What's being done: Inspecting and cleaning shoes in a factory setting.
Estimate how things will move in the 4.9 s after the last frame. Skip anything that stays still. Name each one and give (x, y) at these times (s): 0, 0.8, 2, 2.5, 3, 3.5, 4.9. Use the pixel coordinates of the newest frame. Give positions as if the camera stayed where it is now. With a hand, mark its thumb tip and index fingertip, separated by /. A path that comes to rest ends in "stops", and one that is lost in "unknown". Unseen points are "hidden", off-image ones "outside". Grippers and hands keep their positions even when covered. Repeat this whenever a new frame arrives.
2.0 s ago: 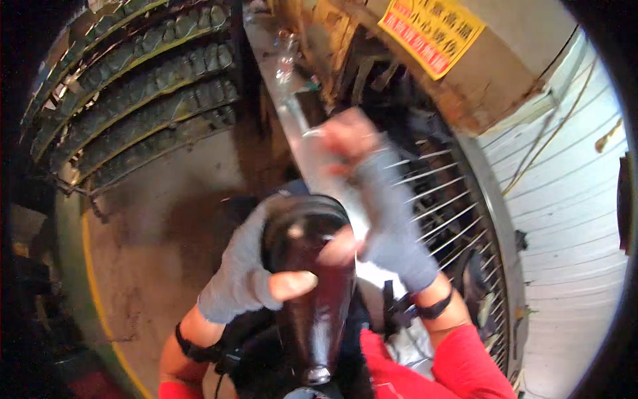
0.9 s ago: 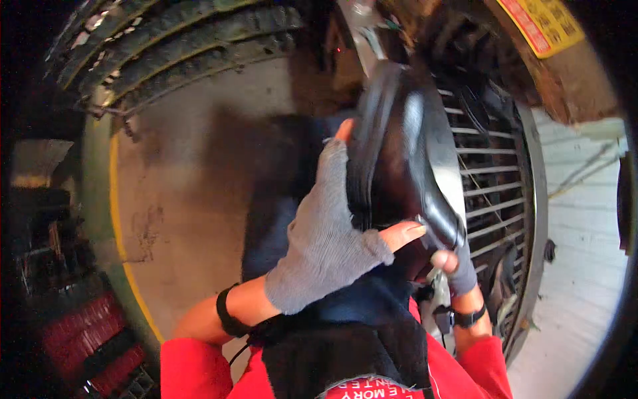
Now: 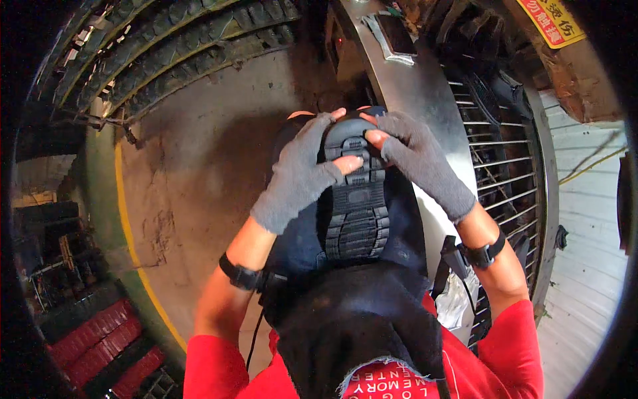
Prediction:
black leather shoe with sole: (356, 190) (368, 206) (367, 198) (334, 213) (336, 215) (372, 216) hidden
left hand: (356, 161)/(338, 112) (355, 168)/(338, 132) (361, 244)/(309, 149) (283, 154)/(352, 149) (317, 241)/(306, 170) (351, 117)/(349, 76) (355, 171)/(357, 162)
right hand: (372, 134)/(366, 119) (377, 166)/(378, 139) (548, 198)/(460, 147) (401, 254)/(393, 220) (362, 253)/(391, 125) (384, 186)/(352, 185) (477, 162)/(484, 152)

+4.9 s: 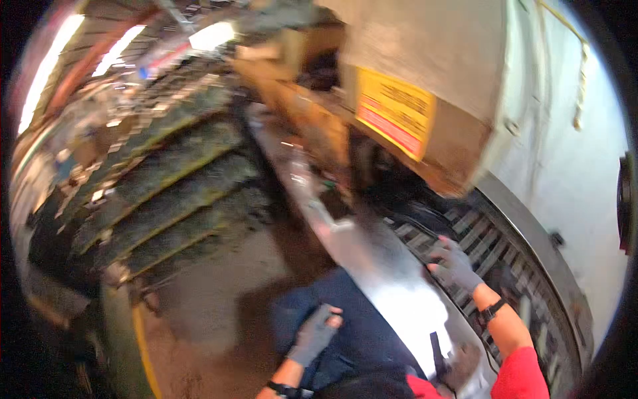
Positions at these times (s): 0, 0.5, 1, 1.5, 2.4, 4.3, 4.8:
black rubber sole: (424, 221) (400, 301) (350, 325) (345, 317) (346, 322) (292, 310) (288, 330)
black leather shoe upper on last: (451, 202) (451, 202) (451, 202) (451, 202) (467, 236) (339, 326) (323, 338)
black rubber sole: hidden hidden (378, 227) (397, 220) (417, 237) stops
left hand: (340, 320)/(341, 313) (379, 335)/(371, 302) (338, 336)/(349, 333) (338, 333)/(338, 327) (338, 329)/(337, 324) (270, 275)/(297, 261) (277, 287)/(313, 272)
right hand: (438, 267)/(441, 254) (418, 315)/(419, 304) (404, 247)/(404, 233) (411, 234)/(416, 235) (487, 240)/(494, 229) (373, 303)/(346, 319) (366, 314)/(343, 330)

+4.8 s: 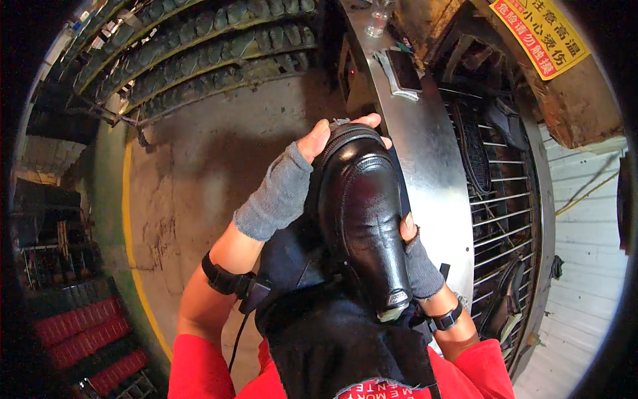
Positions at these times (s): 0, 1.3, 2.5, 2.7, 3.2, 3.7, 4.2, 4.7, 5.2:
black rubber sole: (319, 190) (380, 145) (375, 183) (413, 152) (351, 209) (362, 264) (357, 193) (357, 175) (380, 227)
black leather shoe upper on last: (367, 221) (383, 247) (420, 200) (429, 201) (388, 194) (350, 188) (356, 155) (353, 139) (386, 172)
left hand: (322, 114)/(374, 118) (357, 223)/(364, 149) (403, 259)/(347, 175) (396, 240)/(380, 176) (328, 174)/(318, 135) (342, 287)/(349, 239) (354, 204)/(344, 164) (351, 187)/(343, 148) (370, 254)/(364, 148)
right hand: (409, 208)/(364, 215) (437, 188)/(436, 152) (439, 271)/(430, 215) (425, 263)/(425, 211) (379, 163)/(383, 142) (385, 274)/(379, 235) (372, 204)/(378, 182) (370, 180)/(370, 151) (437, 202)/(397, 175)

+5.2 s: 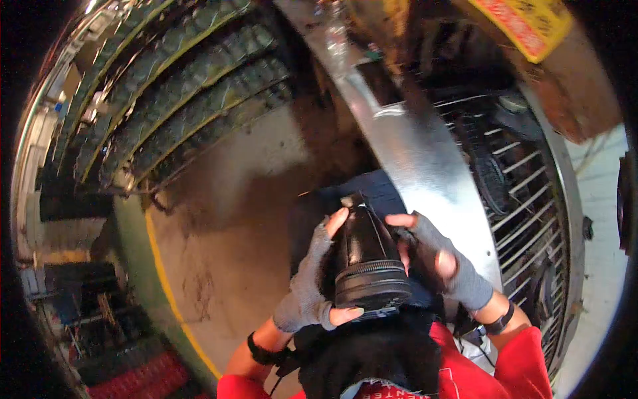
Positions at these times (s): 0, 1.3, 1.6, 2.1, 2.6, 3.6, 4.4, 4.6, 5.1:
black rubber sole: (485, 168) (475, 149) (412, 254) (375, 242) (363, 246) (370, 244) (364, 290) (364, 280) (362, 255)
black leather shoe upper on last: (518, 118) (518, 118) (518, 118) (518, 118) (518, 118) (530, 174) (413, 252) (374, 307) (426, 246)
black rubber sole: hidden hidden hidden hidden (475, 147) (478, 159) stops
left hand: (365, 318)/(344, 214) (369, 267)/(374, 251) (371, 230)/(384, 222) (376, 244)/(379, 235) (361, 248)/(364, 237) (366, 243)/(368, 232) (381, 197)/(355, 158) (295, 231)/(334, 176) (359, 190)/(351, 166)
right hand: (425, 254)/(387, 223) (472, 172)/(492, 150) (442, 248)/(425, 208) (490, 117)/(494, 110) (482, 144)/(486, 121) (529, 179)/(535, 172) (432, 295)/(447, 250) (434, 272)/(417, 245) (454, 237)/(424, 244)

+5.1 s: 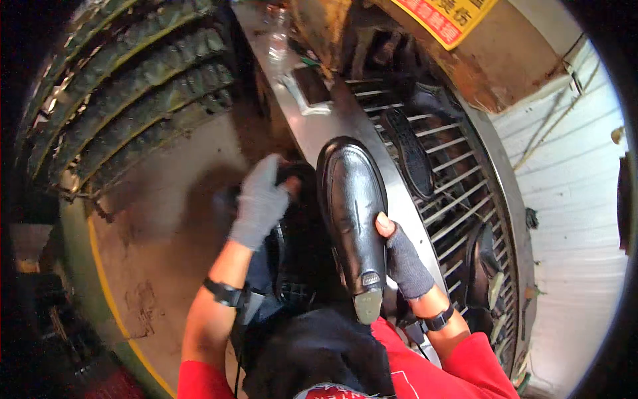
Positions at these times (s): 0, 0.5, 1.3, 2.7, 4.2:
black rubber sole: (296, 244) (263, 205) (270, 167) (307, 175) (377, 266)
black leather shoe upper on last: (354, 219) (334, 230) (250, 249) (378, 322) hidden
left hand: (290, 175)/(283, 153) (207, 142)/(258, 120) (232, 152)/(283, 136) (307, 269)/(298, 179) (315, 302)/(328, 246)
right hand: (383, 212)/(355, 225) (389, 201)/(342, 208) (341, 227)/(309, 232) (370, 196)/(381, 111) (352, 246)/(349, 203)

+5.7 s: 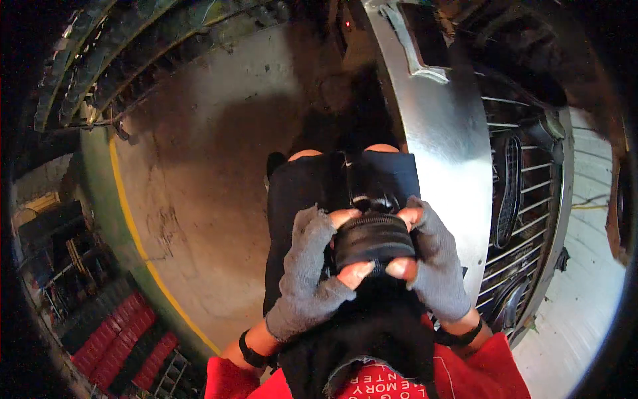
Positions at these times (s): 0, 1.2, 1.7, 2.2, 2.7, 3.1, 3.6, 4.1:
black rubber sole: (374, 249) (377, 372) (360, 303) (507, 260) hidden hidden hidden hidden
black leather shoe upper on last: (371, 195) (428, 338) (398, 306) (516, 272) hidden hidden hidden hidden
black rubber sole: (506, 190) (506, 190) (506, 190) (506, 190) (503, 167) (413, 248) (367, 221) (367, 230)
left hand: (368, 265)/(351, 214) (398, 387)/(453, 371) (400, 275)/(375, 218) (375, 244)/(382, 228) (362, 221)/(371, 210) (382, 209)/(395, 202) (368, 230)/(374, 213) (365, 237)/(368, 219)
right hand: (388, 266)/(396, 225) (464, 283)/(434, 248) (430, 300)/(403, 261) (518, 286)/(519, 273) (496, 194)/(524, 176) (450, 255)/(459, 208) (510, 129)/(516, 130) (528, 143)/(543, 119)

